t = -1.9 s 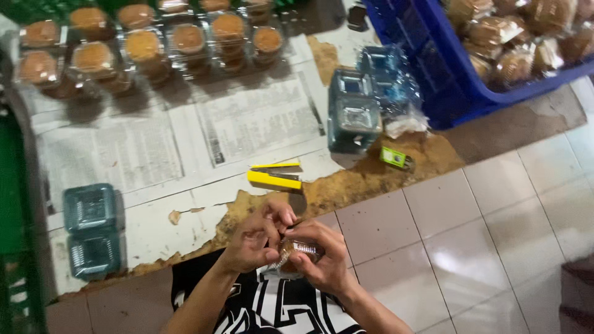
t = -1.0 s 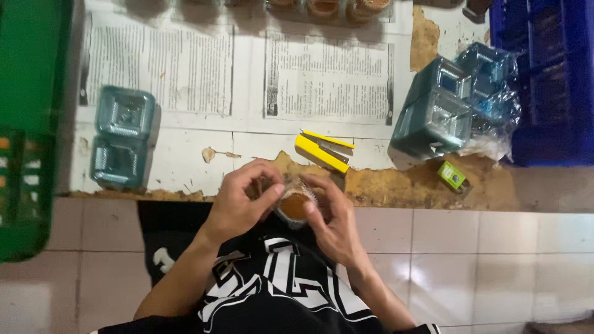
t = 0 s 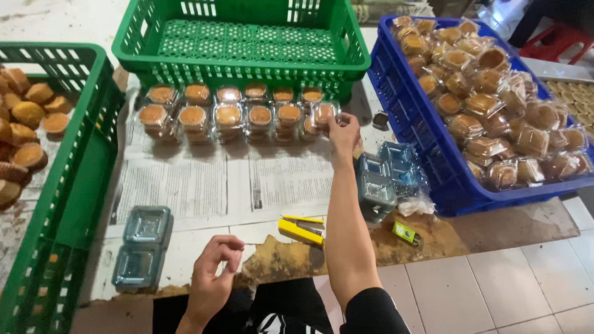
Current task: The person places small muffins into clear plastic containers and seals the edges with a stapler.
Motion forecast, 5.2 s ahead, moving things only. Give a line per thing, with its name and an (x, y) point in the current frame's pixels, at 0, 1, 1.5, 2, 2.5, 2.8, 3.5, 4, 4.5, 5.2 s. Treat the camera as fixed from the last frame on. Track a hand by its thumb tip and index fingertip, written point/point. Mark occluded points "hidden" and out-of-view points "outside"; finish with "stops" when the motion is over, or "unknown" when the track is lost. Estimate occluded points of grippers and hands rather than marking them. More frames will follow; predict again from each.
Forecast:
yellow stapler: (302, 229) (290, 221) (222, 211) (199, 221) stops
small stack of open plastic containers: (142, 246) (142, 246) (142, 246) (152, 241) (150, 243) (156, 240) (165, 230) (174, 229) (170, 235) (162, 240)
left hand: (239, 256)/(232, 272) (217, 254)/(205, 268) (167, 288)/(159, 305) (132, 285)/(139, 276) (165, 282)/(158, 277) (161, 274)/(156, 270) (171, 269)/(161, 264) (169, 273)/(164, 264) (168, 272)/(160, 274) (148, 257)/(141, 263)
right hand: (330, 115)/(339, 116) (287, 252)/(285, 220) (240, 223)/(239, 199) (175, 294)/(167, 279) (164, 282)/(155, 277) (173, 286)/(166, 270) (182, 284)/(169, 263) (187, 278)/(177, 265) (181, 273)/(167, 270) (169, 252)/(170, 253)

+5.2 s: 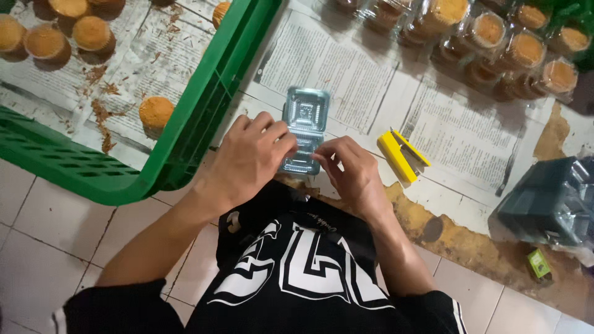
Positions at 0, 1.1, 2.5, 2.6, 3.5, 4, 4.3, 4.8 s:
clear plastic clamshell container: hidden (336, 114) outside outside (233, 20) (351, 41) (340, 77) (351, 82)
small muffin in paper cup: outside outside outside outside outside (447, 29) (401, 69) (382, 48)
left hand: (290, 145)/(283, 148) (292, 127)/(296, 125) outside outside outside (347, 32)/(346, 8) (348, 58)/(351, 41) (347, 83)/(367, 33)
right hand: (314, 153)/(316, 155) (366, 136)/(377, 146) outside outside outside (428, 67)/outside (394, 109)/(403, 38) (369, 84)/(390, 4)

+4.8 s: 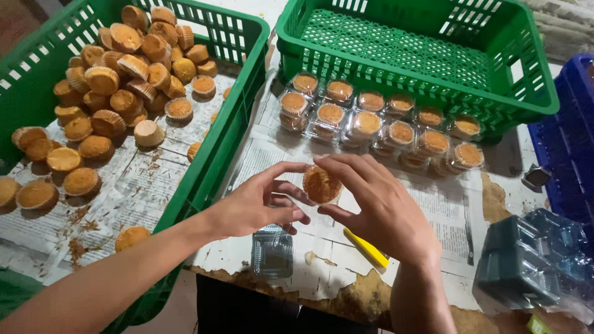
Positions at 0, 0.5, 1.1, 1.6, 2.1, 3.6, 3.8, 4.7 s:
yellow stapler: (367, 249) (367, 249) (367, 249) (367, 249) (367, 249) (366, 164) (356, 172) (358, 180)
clear plastic clamshell container: (306, 209) (310, 193) (312, 180) (306, 178) (295, 179) (286, 192) (281, 194) (278, 201)
small muffin in paper cup: (322, 184) (303, 177) (304, 186) (296, 194) (286, 191) (283, 211) (278, 213) (259, 227)
left hand: (302, 213)/(312, 170) (297, 202)/(301, 147) (291, 184)/(299, 148) (304, 200)/(295, 163) (296, 191)/(293, 159) (290, 207)/(288, 172) (287, 207)/(288, 174) (288, 217)/(289, 181)
right hand: (319, 212)/(317, 160) (351, 189)/(339, 160) (314, 216)/(336, 126) (310, 198)/(319, 139) (322, 195)/(331, 134) (369, 176)/(364, 130) (365, 184)/(349, 137) (358, 197)/(343, 164)

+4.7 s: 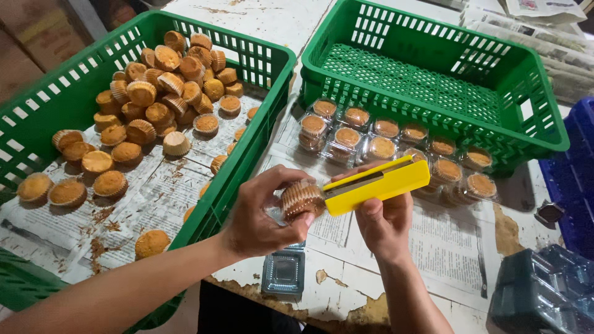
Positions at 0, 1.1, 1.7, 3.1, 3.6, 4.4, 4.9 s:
yellow stapler: (376, 185) (413, 216) (403, 232) (434, 198) (345, 243) hidden hidden
clear plastic clamshell container: (301, 200) (319, 230) (326, 244) (332, 222) (327, 222) (310, 230) (314, 229)
small muffin in paper cup: (301, 200) (317, 230) (326, 244) (328, 222) (325, 222) (310, 233) (314, 231)
left hand: (309, 216)/(312, 183) (325, 247)/(320, 215) (338, 267)/(329, 227) (330, 247)/(333, 211) (329, 245)/(332, 230) (334, 276)/(338, 255) (338, 266)/(338, 253)
right hand: (374, 202)/(362, 172) (466, 204)/(419, 192) (450, 224)/(411, 214) (469, 191)/(438, 165) (341, 212)/(331, 196) (340, 237)/(344, 237) (343, 235)/(347, 237)

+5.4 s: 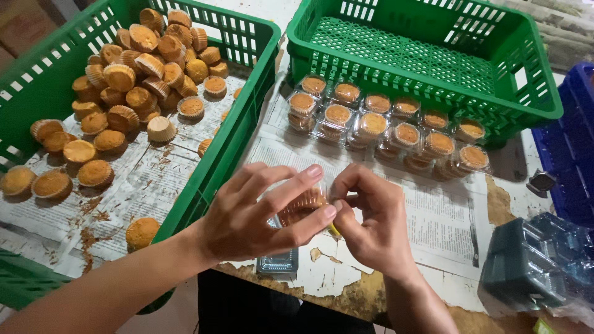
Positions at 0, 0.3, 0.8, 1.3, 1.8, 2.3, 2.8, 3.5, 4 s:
clear plastic clamshell container: (303, 205) (302, 203) (303, 198) (304, 198) (303, 198) (303, 198) (301, 192) (297, 193) (311, 158)
small muffin in paper cup: (303, 205) (302, 203) (303, 198) (304, 198) (303, 198) (303, 198) (301, 192) (298, 192) (310, 157)
left hand: (322, 202)/(330, 207) (317, 203)/(325, 207) (320, 207)/(327, 203) (323, 201)/(329, 202) (320, 200)/(327, 203) (326, 201)/(326, 202) (326, 190)/(322, 190) (291, 173)/(300, 170) (277, 193)/(280, 177)
right hand: (340, 204)/(338, 205) (327, 196)/(327, 192) (333, 189)/(333, 189) (333, 191)/(337, 191) (336, 192)/(336, 192) (338, 194)/(336, 194) (334, 185)/(336, 185) (295, 215)/(302, 162) (304, 172)/(311, 150)

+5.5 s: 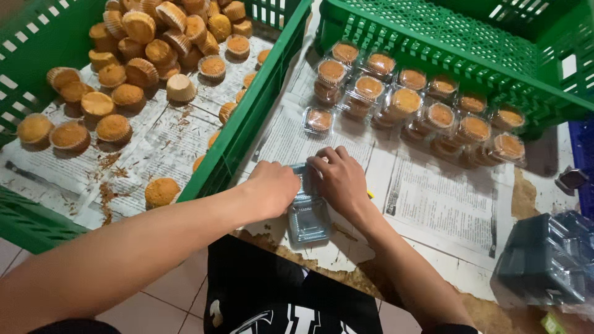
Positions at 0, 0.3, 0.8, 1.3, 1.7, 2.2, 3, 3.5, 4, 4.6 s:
small stack of open plastic containers: (305, 204) (300, 205) (301, 197) (300, 198) (290, 203) (296, 199) (303, 198) (304, 197) (299, 205) (274, 214)
left hand: (282, 207)/(282, 191) (280, 217)/(279, 192) (284, 217)/(279, 181) (286, 225)/(281, 177) (299, 200)/(293, 171) (289, 174)/(284, 161) (301, 187)/(280, 168) (289, 177)/(287, 174) (298, 182)/(297, 186) (150, 72)/(152, 71)
right hand: (316, 168)/(312, 164) (314, 167)/(316, 167) (318, 163)/(315, 155) (319, 169)/(316, 164) (318, 169)/(319, 168) (319, 168)/(320, 166) (398, 179)/(405, 180) (407, 195)/(408, 197) (409, 187)/(403, 179) (224, 138)/(206, 115)

